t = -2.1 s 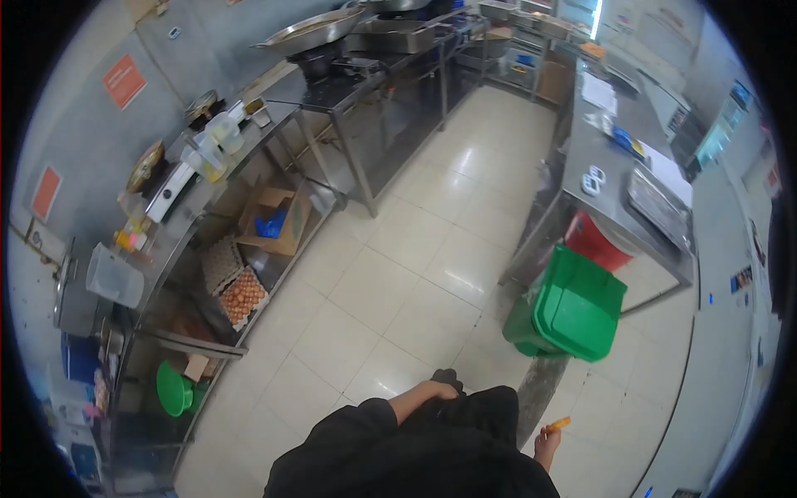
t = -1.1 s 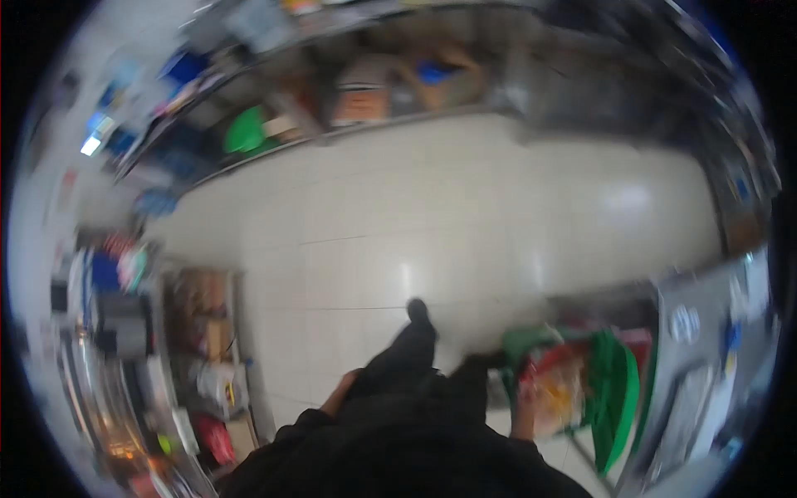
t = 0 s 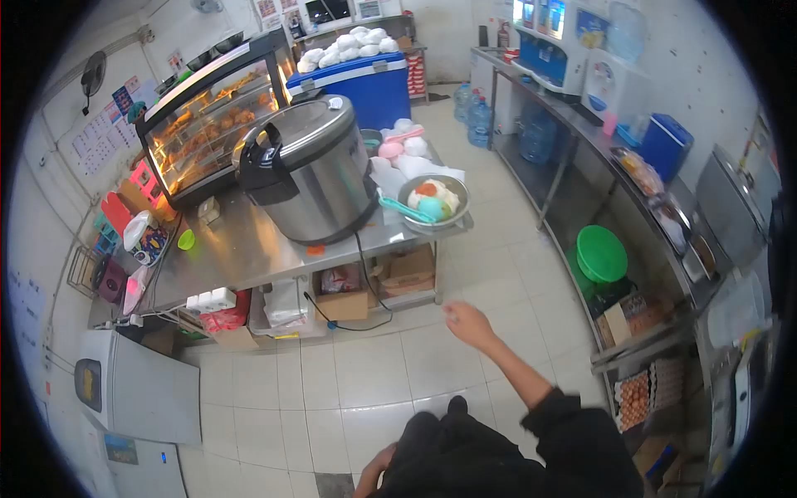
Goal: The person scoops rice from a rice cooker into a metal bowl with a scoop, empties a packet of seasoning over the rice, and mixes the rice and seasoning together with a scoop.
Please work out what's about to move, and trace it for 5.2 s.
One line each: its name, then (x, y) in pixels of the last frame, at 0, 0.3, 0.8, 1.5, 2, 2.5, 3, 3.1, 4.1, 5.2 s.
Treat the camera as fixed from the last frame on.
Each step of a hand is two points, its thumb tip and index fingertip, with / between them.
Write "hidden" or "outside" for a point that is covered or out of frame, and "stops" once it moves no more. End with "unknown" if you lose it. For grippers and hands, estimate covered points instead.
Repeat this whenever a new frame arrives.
teal and green rice scoop: (423, 209) (423, 209) (441, 203) (432, 178) (438, 184) (433, 201) (428, 209) (426, 198) (434, 190) (426, 197)
left hand: (404, 452)/(406, 441) (399, 367)/(397, 362) (399, 210)/(395, 213) (407, 213)/(401, 216) (403, 214)/(395, 214) (403, 214)/(395, 214) (404, 213)/(395, 214) (403, 214)/(394, 214) (399, 217)/(393, 218) (400, 210)/(394, 210)
right hand: (449, 321)/(449, 310) (387, 204)/(387, 188) (450, 186)/(440, 181) (445, 166)/(452, 165) (444, 176)/(451, 172) (441, 190)/(448, 186) (435, 198)/(440, 193) (430, 180)/(433, 176) (435, 175)/(439, 173) (432, 182)/(431, 176)

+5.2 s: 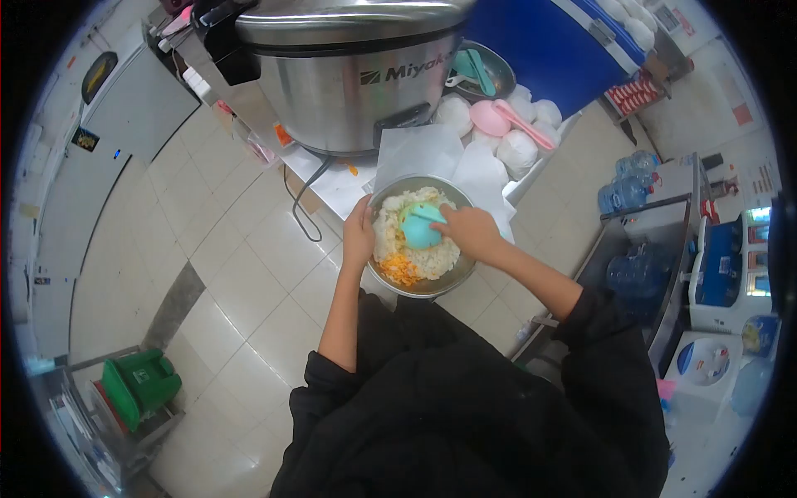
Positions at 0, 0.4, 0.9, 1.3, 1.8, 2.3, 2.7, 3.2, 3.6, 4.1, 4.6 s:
teal and green rice scoop: (425, 225) (423, 234) (419, 259) (435, 203) (444, 258) (414, 269) (402, 257) (420, 268) (451, 250) (418, 255) (435, 244)
left hand: (368, 208)/(370, 196) (365, 212)/(366, 200) (363, 215)/(364, 202) (365, 215)/(366, 202) (371, 213)/(374, 202) (339, 230)/(373, 212) (361, 227)/(371, 216) (365, 227)/(373, 217) stops
right hand: (439, 230)/(454, 219) (439, 235)/(456, 233) (426, 263)/(444, 255) (441, 205)/(458, 196) (463, 258)/(473, 278) (421, 279)/(423, 289) (415, 279)/(412, 278) (433, 291)/(433, 291) (457, 280)/(454, 294) (424, 265)/(439, 259) (456, 252)/(469, 254)

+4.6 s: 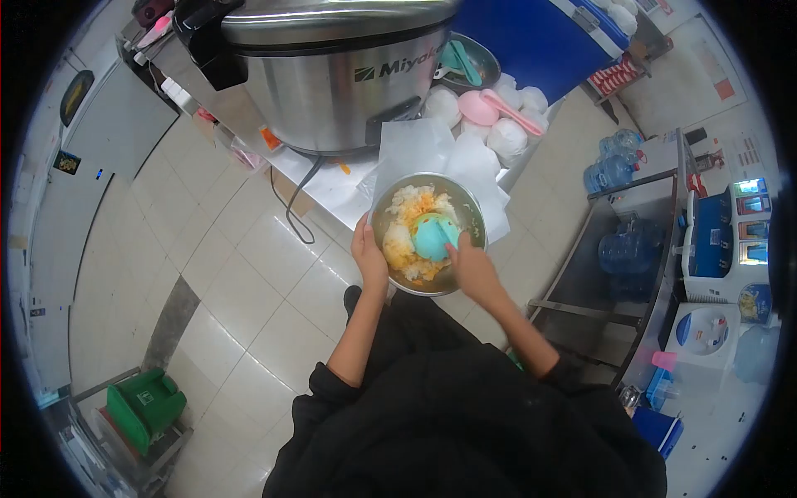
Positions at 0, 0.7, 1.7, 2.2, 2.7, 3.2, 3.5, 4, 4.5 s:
metal bowl of rice: (427, 233) (424, 233) (424, 230) (425, 227) (427, 223) stops
teal and green rice scoop: (436, 237) (462, 235) (412, 244) (408, 214) (419, 214) (441, 236) (429, 231) (459, 213) (423, 231)
right hand: (458, 243)/(471, 245) (477, 236)/(494, 235) (441, 231)/(446, 259) (441, 212)/(444, 233) (433, 223)/(447, 218) (447, 239)/(463, 226) (439, 240)/(456, 227) (466, 215)/(455, 222) (440, 244)/(452, 228)

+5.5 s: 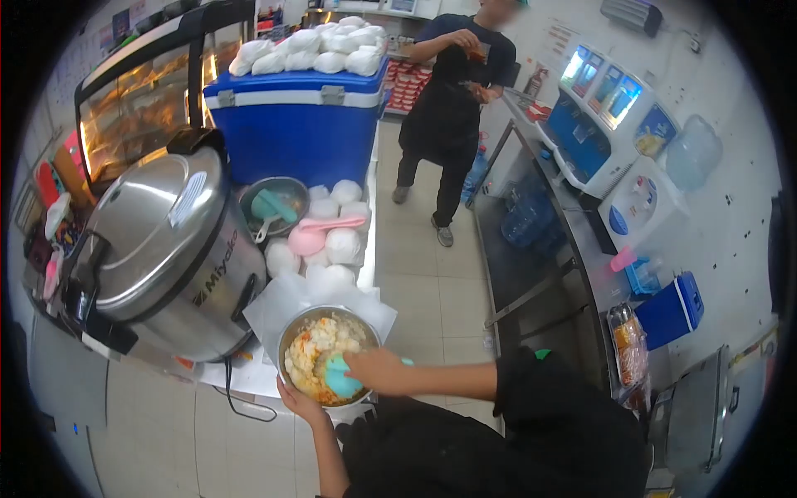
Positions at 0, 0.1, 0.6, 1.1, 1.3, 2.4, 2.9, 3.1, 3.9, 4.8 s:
teal and green rice scoop: (341, 375) (336, 375) (341, 380) (343, 340) (351, 361) (318, 361) (326, 323) (330, 348) (350, 343) (360, 347)
left hand: (286, 382)/(282, 371) (286, 383)/(282, 372) (285, 383)/(280, 370) (285, 381)/(282, 370) (289, 379)/(288, 371) (265, 397)/(276, 371) (265, 397)/(260, 392) (270, 391)/(260, 384) (280, 372)/(273, 363) (273, 385)/(273, 379)
right hand: (341, 374)/(349, 359) (342, 379)/(352, 367) (338, 379)/(346, 365) (354, 335)/(354, 326) (373, 361)/(374, 357) (337, 373)/(331, 376) (343, 335)/(344, 349) (350, 339)/(359, 344) (370, 344)/(376, 352) (382, 346)/(389, 353)

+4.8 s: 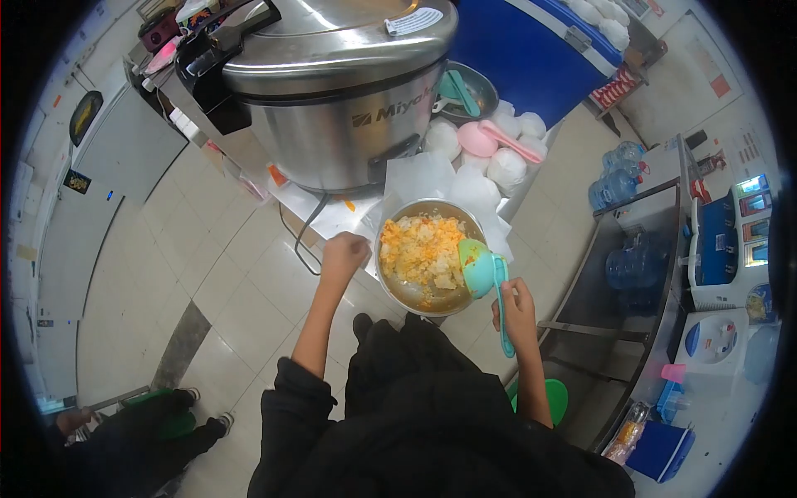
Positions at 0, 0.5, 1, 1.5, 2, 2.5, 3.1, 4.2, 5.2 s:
teal and green rice scoop: (483, 270) (416, 237) (428, 247) (461, 246) (467, 247) (413, 246) (447, 258) (443, 270) (429, 223)
left hand: (364, 249)/(367, 243) (399, 292)/(400, 285) (433, 305)/(431, 299) (443, 301)/(447, 288) (427, 300)/(434, 278) (384, 273)/(380, 276) (390, 276)/(386, 277) (391, 280)/(388, 281) (387, 267)/(376, 243)
right hand: (504, 284)/(503, 294) (434, 250)/(449, 238) (447, 253)/(458, 237) (480, 257)/(490, 246) (484, 257)/(492, 250) (419, 256)/(429, 242) (455, 266)/(469, 257) (446, 275)/(463, 269) (439, 215)/(449, 227)

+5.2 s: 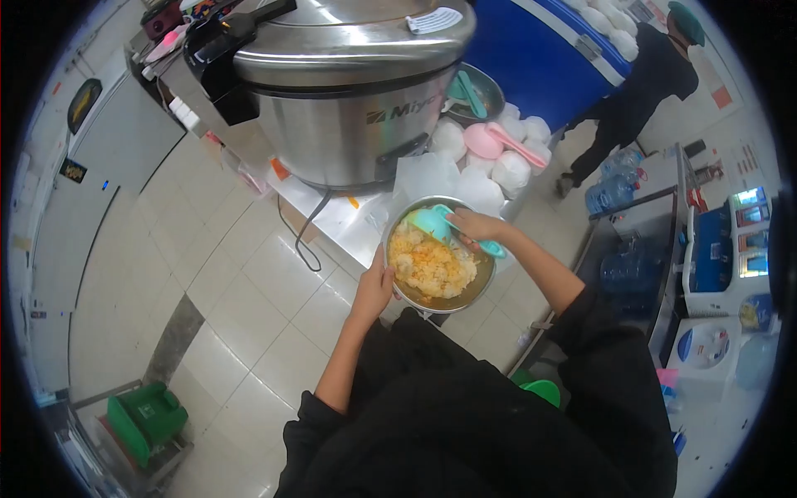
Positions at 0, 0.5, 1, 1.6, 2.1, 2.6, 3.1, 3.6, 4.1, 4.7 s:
teal and green rice scoop: (435, 223) (444, 276) (436, 267) (448, 267) (437, 244) (467, 244) (459, 269) (429, 285) (437, 262) (485, 252)
left hand: (393, 266)/(382, 242) (389, 266)/(378, 247) (386, 267)/(382, 249) (388, 270)/(380, 252) (389, 269)/(380, 252) (391, 268)/(381, 252) (396, 265)/(393, 248) (390, 262)/(388, 244) (386, 270)/(377, 256) (391, 278)/(381, 261)
right hand: (446, 216)/(454, 228) (458, 293)/(463, 274) (449, 265)/(464, 264) (458, 266)/(477, 260) (443, 248)/(460, 246) (478, 241)/(491, 243) (469, 274)/(472, 289) (444, 296)/(448, 304) (449, 285)/(455, 288) (496, 265)/(502, 256)

